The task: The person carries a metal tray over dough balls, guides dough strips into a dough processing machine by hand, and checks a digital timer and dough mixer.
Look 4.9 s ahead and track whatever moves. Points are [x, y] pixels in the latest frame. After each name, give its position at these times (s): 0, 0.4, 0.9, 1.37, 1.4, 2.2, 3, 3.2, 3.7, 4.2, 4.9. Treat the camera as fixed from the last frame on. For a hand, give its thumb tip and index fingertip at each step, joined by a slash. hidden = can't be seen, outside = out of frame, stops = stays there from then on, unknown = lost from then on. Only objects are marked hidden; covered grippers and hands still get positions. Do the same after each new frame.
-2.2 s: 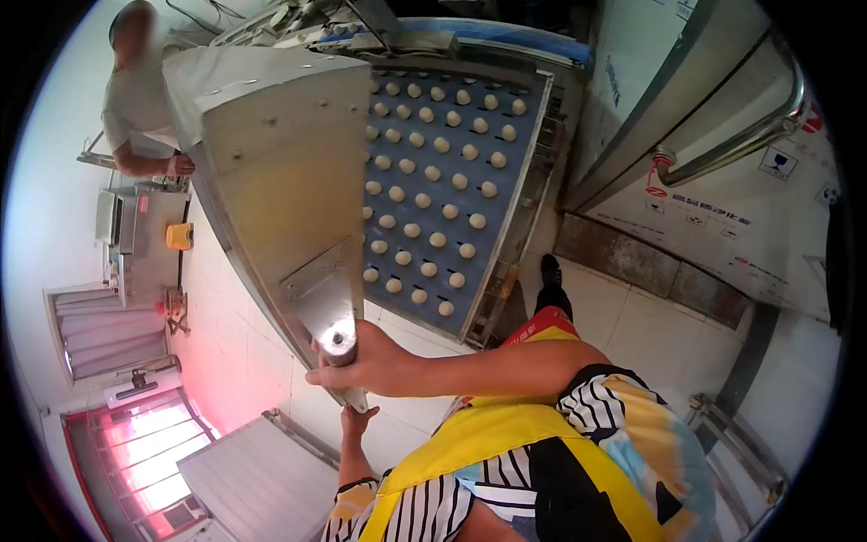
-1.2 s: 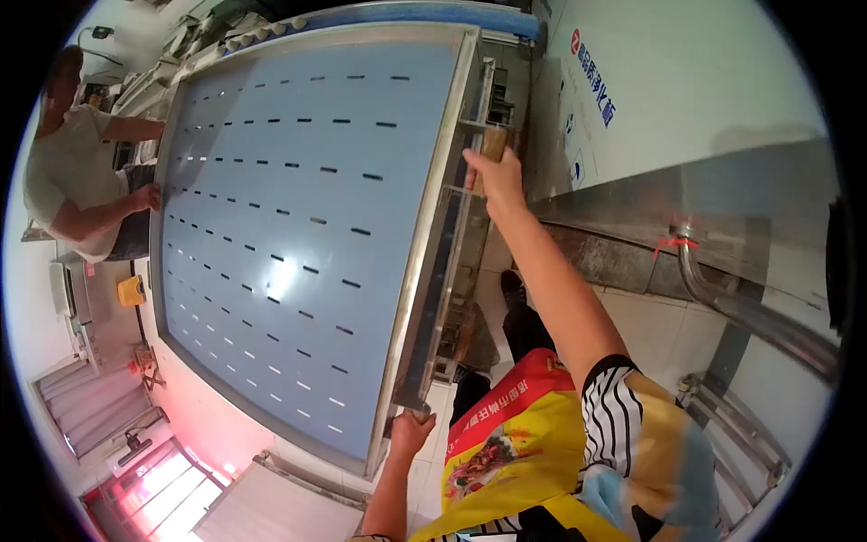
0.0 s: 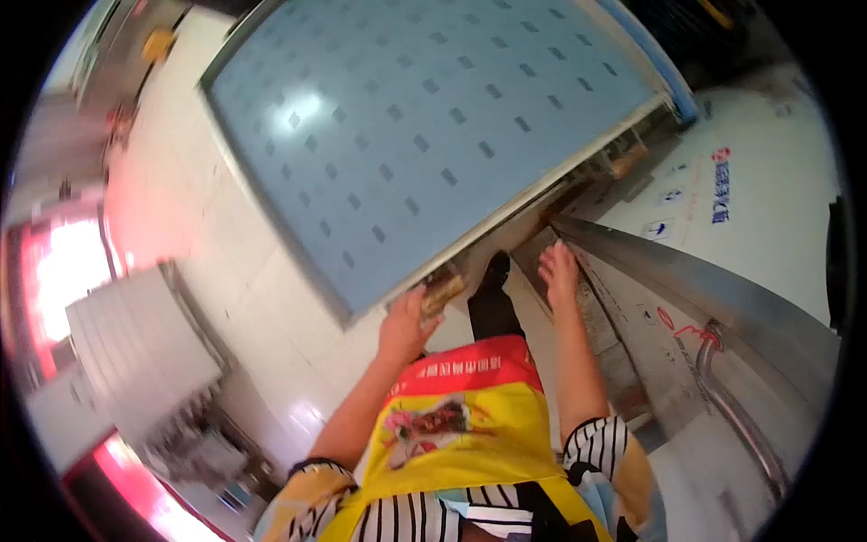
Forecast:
left hand: [442, 318]/[421, 288] [345, 432]/[339, 429] [350, 456]/[350, 454] [261, 414]/[259, 412] [262, 413]/[260, 412] [111, 200]/[113, 201] [107, 62]/[110, 62] [129, 54]/[130, 57] [140, 8]/[140, 9] unknown
right hand: [559, 244]/[554, 244] [443, 364]/[447, 361] [361, 381]/[369, 379] [245, 313]/[253, 312] [234, 307]/[242, 306] [182, 154]/[193, 146] [163, 44]/[166, 44] [167, 17]/[169, 18] outside outside outside

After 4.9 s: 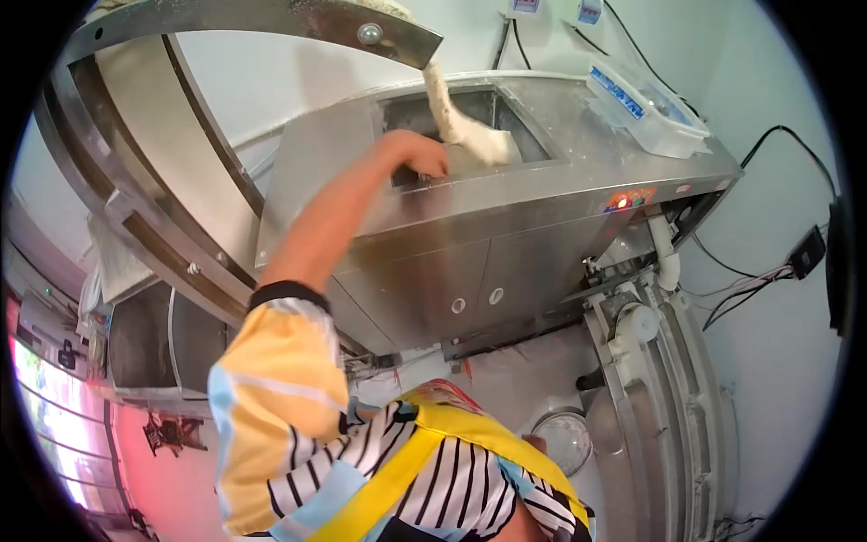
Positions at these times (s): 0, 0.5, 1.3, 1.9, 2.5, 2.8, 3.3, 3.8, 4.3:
long dough strip: [442, 106] [425, 127] [414, 121] [412, 138] [412, 107] [412, 107] [412, 107] [412, 107] [452, 82]
left hand: [438, 180]/[440, 179] [463, 52]/[429, 38] [415, 60]/[378, 49] [437, 78]/[413, 63] [389, 194]/[380, 187] [390, 195]/[382, 188] [394, 194]/[385, 185] [396, 194]/[387, 187] [490, 86]/[444, 47]
right hand: [519, 448]/[520, 444] [532, 410]/[531, 408] [536, 426]/[534, 419] [537, 426]/[537, 420] [528, 425]/[527, 421] [522, 421]/[522, 418] [516, 391]/[517, 390] [575, 145]/[581, 131] [575, 150]/[584, 145]

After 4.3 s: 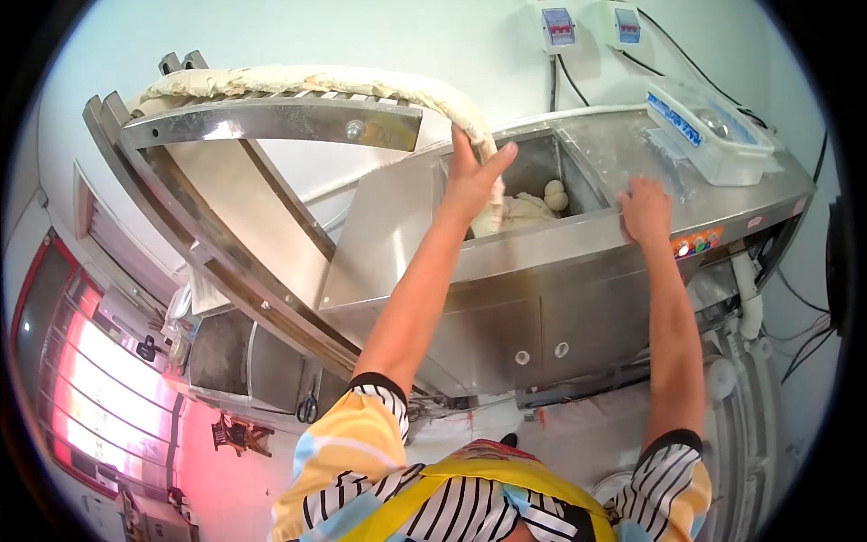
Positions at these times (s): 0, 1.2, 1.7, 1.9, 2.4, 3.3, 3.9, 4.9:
long dough strip: [481, 142] [443, 154] [443, 154] [443, 154] [443, 154] [443, 154] [422, 95] [439, 125]
left hand: [503, 147]/[461, 111] [419, 250]/[410, 241] [422, 251]/[413, 248] [421, 251]/[413, 241] [422, 252]/[413, 244] [421, 252]/[412, 242] [455, 108]/[437, 100] [455, 112]/[438, 109]

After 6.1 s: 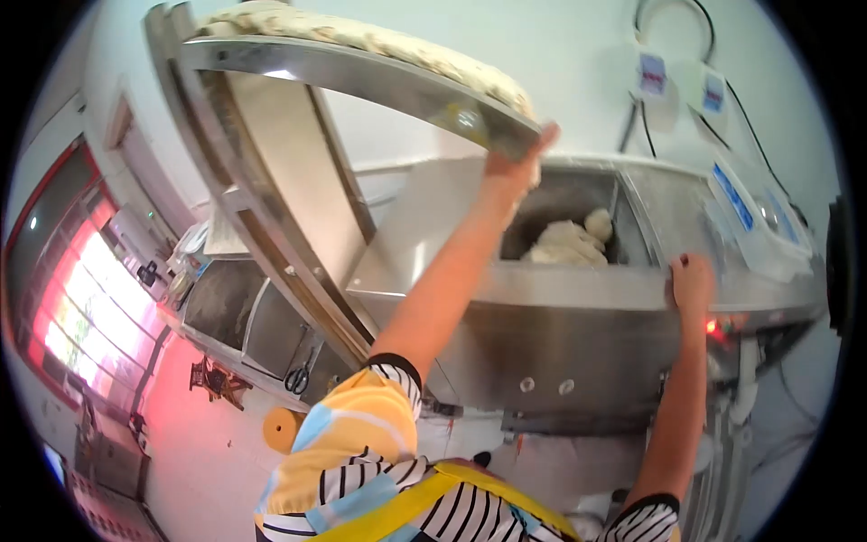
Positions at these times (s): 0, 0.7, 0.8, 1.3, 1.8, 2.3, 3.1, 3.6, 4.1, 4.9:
long dough strip: [526, 129] [549, 139] [540, 140] [532, 178] [532, 178] [532, 178] [553, 165] [535, 180] [549, 178] [526, 184]
left hand: [550, 127]/[527, 124] [584, 147]/[555, 126] [578, 155]/[544, 125] [473, 259]/[463, 234] [487, 265]/[474, 246] [488, 253]/[474, 224] [561, 182]/[546, 158] [546, 141]/[527, 137] [557, 173]/[529, 148] [510, 243]/[498, 208]

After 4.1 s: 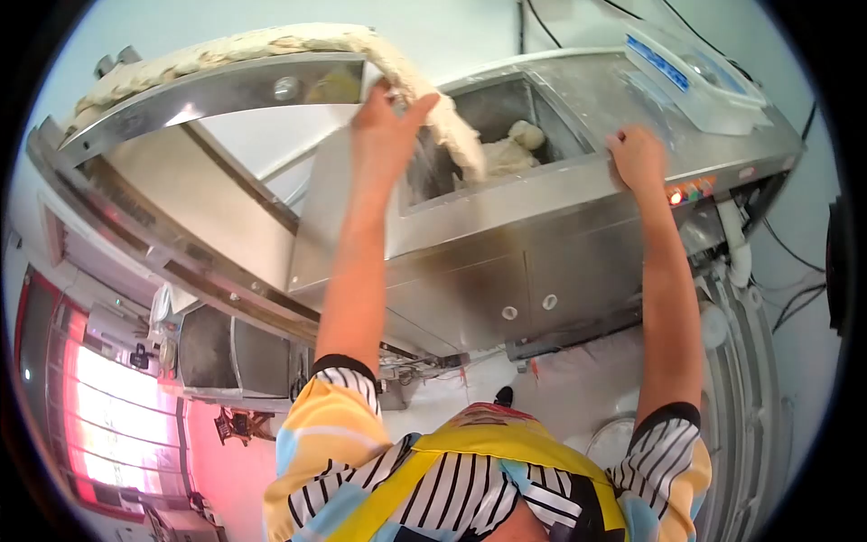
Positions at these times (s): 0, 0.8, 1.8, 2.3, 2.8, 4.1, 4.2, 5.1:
long dough strip: [431, 103] [413, 127] stops
left hand: [430, 94]/[395, 83] [412, 184]/[388, 155] [451, 241]/[445, 201] [468, 279]/[446, 224] [472, 271]/[454, 218] [449, 257]/[422, 220] [448, 258]/[418, 220] [452, 251]/[433, 200]
right hand: [611, 137]/[621, 142] [618, 143]/[622, 148] outside [566, 531]/[576, 528] outside [639, 269]/[635, 252] [588, 213]/[581, 203] unknown

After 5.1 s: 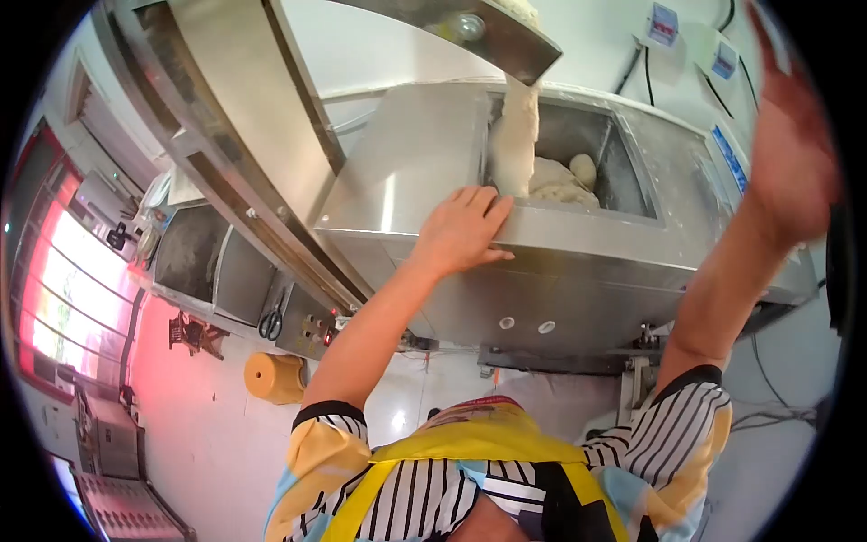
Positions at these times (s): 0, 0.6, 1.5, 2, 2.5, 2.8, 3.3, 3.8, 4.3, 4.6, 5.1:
long dough strip: [516, 129] [516, 129] [516, 129] [498, 3] [499, 0] [509, 2] [527, 108] stops

